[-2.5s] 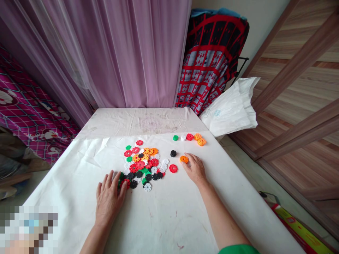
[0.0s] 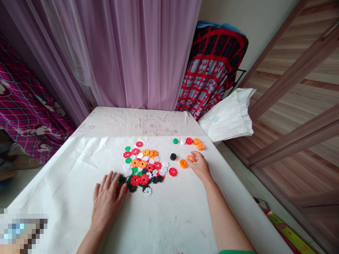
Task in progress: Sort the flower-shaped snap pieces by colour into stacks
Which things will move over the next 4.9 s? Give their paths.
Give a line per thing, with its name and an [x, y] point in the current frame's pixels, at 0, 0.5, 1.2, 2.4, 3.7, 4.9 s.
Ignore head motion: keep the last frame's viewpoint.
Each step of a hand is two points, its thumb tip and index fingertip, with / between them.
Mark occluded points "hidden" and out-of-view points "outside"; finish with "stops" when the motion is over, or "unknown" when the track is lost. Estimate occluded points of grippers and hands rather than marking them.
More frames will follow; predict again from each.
orange flower snap piece: [191, 157] [184, 162] [184, 163] hidden hidden hidden
orange flower snap piece: [154, 153] [154, 153] [154, 153] [187, 160] [183, 163] hidden
orange flower snap piece: hidden hidden hidden [150, 153] [150, 152] [184, 162]
right hand: [187, 160]/[189, 153] [182, 163]/[183, 156] [154, 156]/[151, 153] [186, 163]/[188, 154] [149, 157]/[147, 151] [184, 164]/[183, 160]

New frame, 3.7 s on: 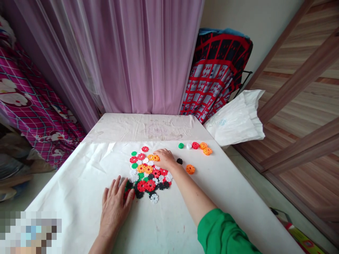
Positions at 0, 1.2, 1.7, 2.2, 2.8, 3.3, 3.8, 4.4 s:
orange flower snap piece: [156, 157] [191, 167] [190, 168] [190, 169] [190, 169] hidden hidden hidden
orange flower snap piece: [151, 157] [151, 157] [151, 157] [151, 157] [149, 155] [190, 162] [191, 167] [191, 167]
right hand: [155, 162]/[153, 156] [191, 169]/[190, 166] [192, 166]/[190, 164] [150, 160]/[150, 155] [146, 160]/[150, 154] [187, 165]/[189, 162] [190, 170]/[193, 166] [164, 159]/[163, 155]

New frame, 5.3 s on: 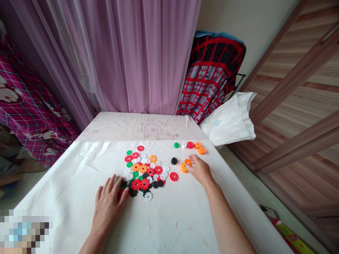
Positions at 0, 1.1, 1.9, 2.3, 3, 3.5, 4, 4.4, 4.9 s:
orange flower snap piece: [153, 159] [153, 159] [158, 160] [188, 163] [185, 166] [185, 166] hidden hidden hidden
orange flower snap piece: hidden hidden [153, 158] [153, 158] [153, 158] [153, 157] [176, 159] [186, 165] [185, 166]
right hand: [187, 165]/[188, 157] [159, 171]/[153, 171] [161, 157]/[161, 157] [192, 160]/[192, 161] [187, 154]/[186, 156] [153, 160]/[154, 156] [177, 156]/[177, 157] [189, 161]/[189, 162] [187, 156]/[186, 158]

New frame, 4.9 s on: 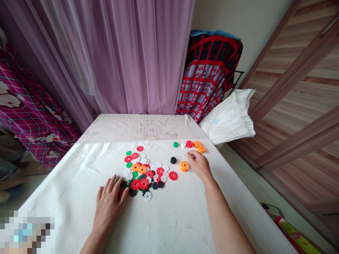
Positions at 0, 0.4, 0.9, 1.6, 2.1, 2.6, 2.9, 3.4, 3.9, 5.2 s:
orange flower snap piece: [142, 169] [142, 169] [154, 163] [185, 165] [183, 166] [184, 166] [184, 166] [184, 166] hidden hidden
orange flower snap piece: [136, 167] [136, 167] [136, 167] [136, 167] [136, 167] [136, 167] [135, 168] [153, 161] [186, 163] hidden
stack of orange snap pieces: [184, 167] [184, 167] [184, 167] [184, 167] [184, 167] [184, 167] [184, 167] [184, 167] [184, 167] [204, 155]
right hand: [186, 155]/[185, 157] [141, 172]/[142, 167] [153, 166]/[153, 161] [185, 169]/[183, 160] [186, 171]/[180, 165] [165, 166]/[162, 164] [137, 173]/[133, 168] [153, 166]/[151, 156] [187, 166]/[184, 157] [200, 157]/[210, 148]

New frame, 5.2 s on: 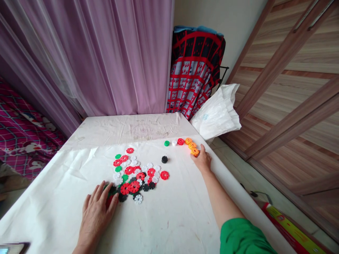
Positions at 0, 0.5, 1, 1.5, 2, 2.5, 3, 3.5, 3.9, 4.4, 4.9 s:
red flower snap piece: [165, 175] [165, 175] [165, 175] [165, 175] [165, 175] [166, 174] [166, 174] [174, 170] stops
white flower snap piece: hidden hidden hidden hidden hidden hidden [156, 177] [156, 177] [157, 177] [149, 190] [151, 191]
left hand: [114, 194]/[112, 184] [114, 194]/[112, 184] [114, 194]/[112, 184] [116, 192]/[112, 182] [150, 208]/[148, 189] [134, 192]/[133, 179] [99, 174]/[97, 169] [101, 174]/[100, 169] stops
right hand: [192, 154]/[201, 145] [193, 151]/[201, 144] [193, 151]/[201, 146] [184, 171]/[181, 166] [165, 177]/[164, 169] [165, 175]/[168, 167] [164, 176]/[165, 168] [173, 171]/[172, 167] [159, 178]/[157, 171] [153, 192]/[149, 182] [158, 183]/[153, 176]

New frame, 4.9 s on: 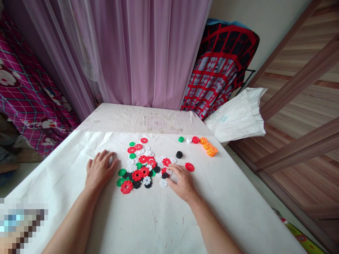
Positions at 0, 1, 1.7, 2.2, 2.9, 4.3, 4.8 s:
white flower snap piece: [164, 183] [164, 183] [166, 175] stops
white flower snap piece: [173, 160] [173, 160] [173, 160] [173, 161] [172, 168] [171, 163] [168, 173]
right hand: [171, 177]/[166, 169] [166, 186]/[164, 177] [171, 170]/[168, 166] [175, 164]/[171, 158] [170, 171]/[170, 160] [171, 165]/[172, 162] [169, 177]/[168, 170]

